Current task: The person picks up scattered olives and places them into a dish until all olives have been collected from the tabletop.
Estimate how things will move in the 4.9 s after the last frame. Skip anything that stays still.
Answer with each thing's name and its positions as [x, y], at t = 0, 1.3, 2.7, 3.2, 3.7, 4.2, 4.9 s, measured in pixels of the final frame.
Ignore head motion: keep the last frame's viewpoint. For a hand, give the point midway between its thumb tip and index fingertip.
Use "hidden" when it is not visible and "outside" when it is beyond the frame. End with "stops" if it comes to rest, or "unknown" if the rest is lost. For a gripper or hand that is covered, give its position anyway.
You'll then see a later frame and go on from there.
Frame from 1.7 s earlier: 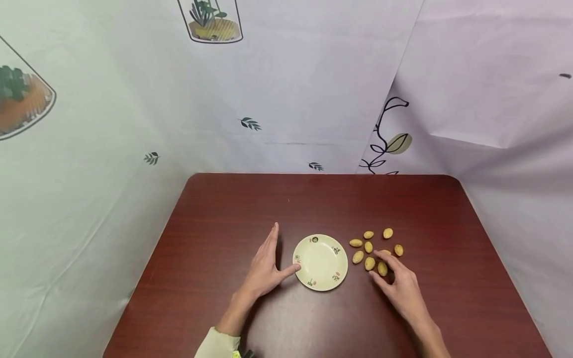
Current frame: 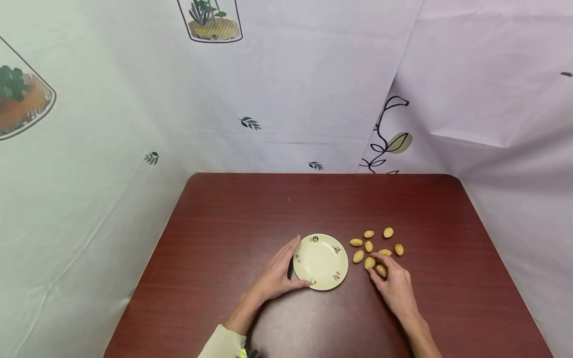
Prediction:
small cream plate with floral pattern: [321, 262] [322, 257] [323, 253] stops
yellow olive: [369, 263] [372, 259] [345, 236] [328, 238] [316, 240] [311, 241] [309, 241]
left hand: [302, 263] [307, 261] [307, 257] stops
right hand: [369, 266] [371, 262] [343, 238] [323, 240] [312, 241] [306, 242] [306, 241]

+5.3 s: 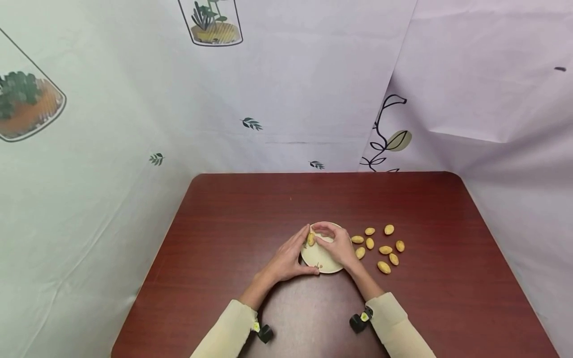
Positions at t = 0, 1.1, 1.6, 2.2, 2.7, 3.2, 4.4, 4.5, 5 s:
right hand: [310, 234] [340, 222] [365, 221] [369, 236] [366, 243] [363, 248] [357, 254] stops

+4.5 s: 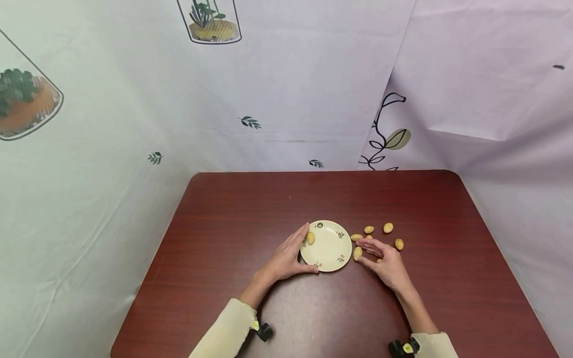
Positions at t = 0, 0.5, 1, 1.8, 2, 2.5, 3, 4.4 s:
yellow olive: [357, 254] [358, 254] [357, 255] [358, 255] [359, 255] [360, 253] [361, 249] [350, 238]
right hand: [355, 253] [354, 255] [354, 255] [356, 257] [357, 256] [359, 255] [360, 250] [348, 239]

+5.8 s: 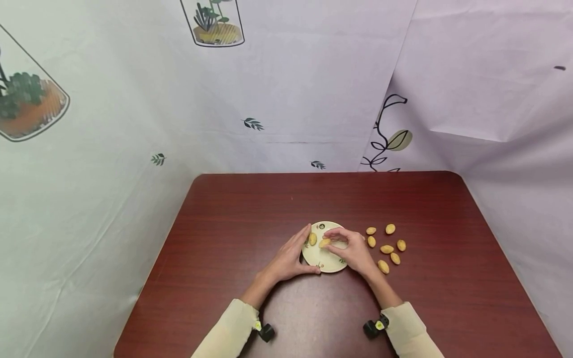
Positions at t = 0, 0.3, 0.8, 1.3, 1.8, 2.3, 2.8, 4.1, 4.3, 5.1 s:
yellow olive: [325, 243] [321, 243] [317, 245] stops
right hand: [322, 244] [316, 245] [311, 247] [309, 249] [309, 249] [312, 247] [315, 241] [344, 230] [355, 227] [383, 222]

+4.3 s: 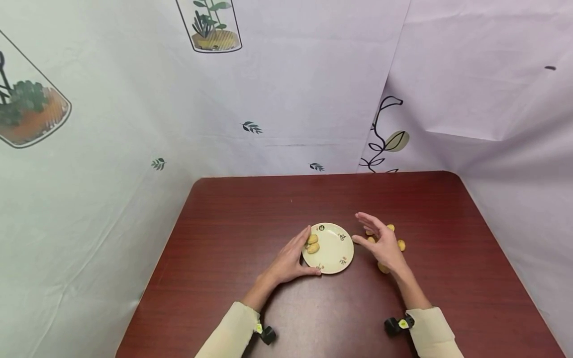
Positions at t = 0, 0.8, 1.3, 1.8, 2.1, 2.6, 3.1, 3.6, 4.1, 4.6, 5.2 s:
yellow olive: [390, 228] [390, 228] [386, 229] [385, 229] [385, 229] [387, 228] [387, 228] [388, 227] [387, 225] [380, 222] [366, 224]
right hand: [354, 227] [382, 223] [384, 227] [384, 229] [384, 230] [386, 230] [386, 229] [387, 228] [386, 225] [379, 222] [364, 225]

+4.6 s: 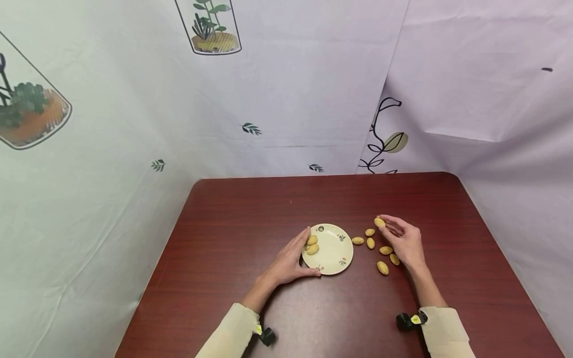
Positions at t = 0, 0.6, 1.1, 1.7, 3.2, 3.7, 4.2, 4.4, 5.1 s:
yellow olive: [380, 223] [365, 225] [345, 234] [329, 245] [323, 265] stops
right hand: [379, 223] [363, 225] [342, 235] [325, 248] [316, 260] [321, 262] [322, 259] [325, 254] [342, 241]

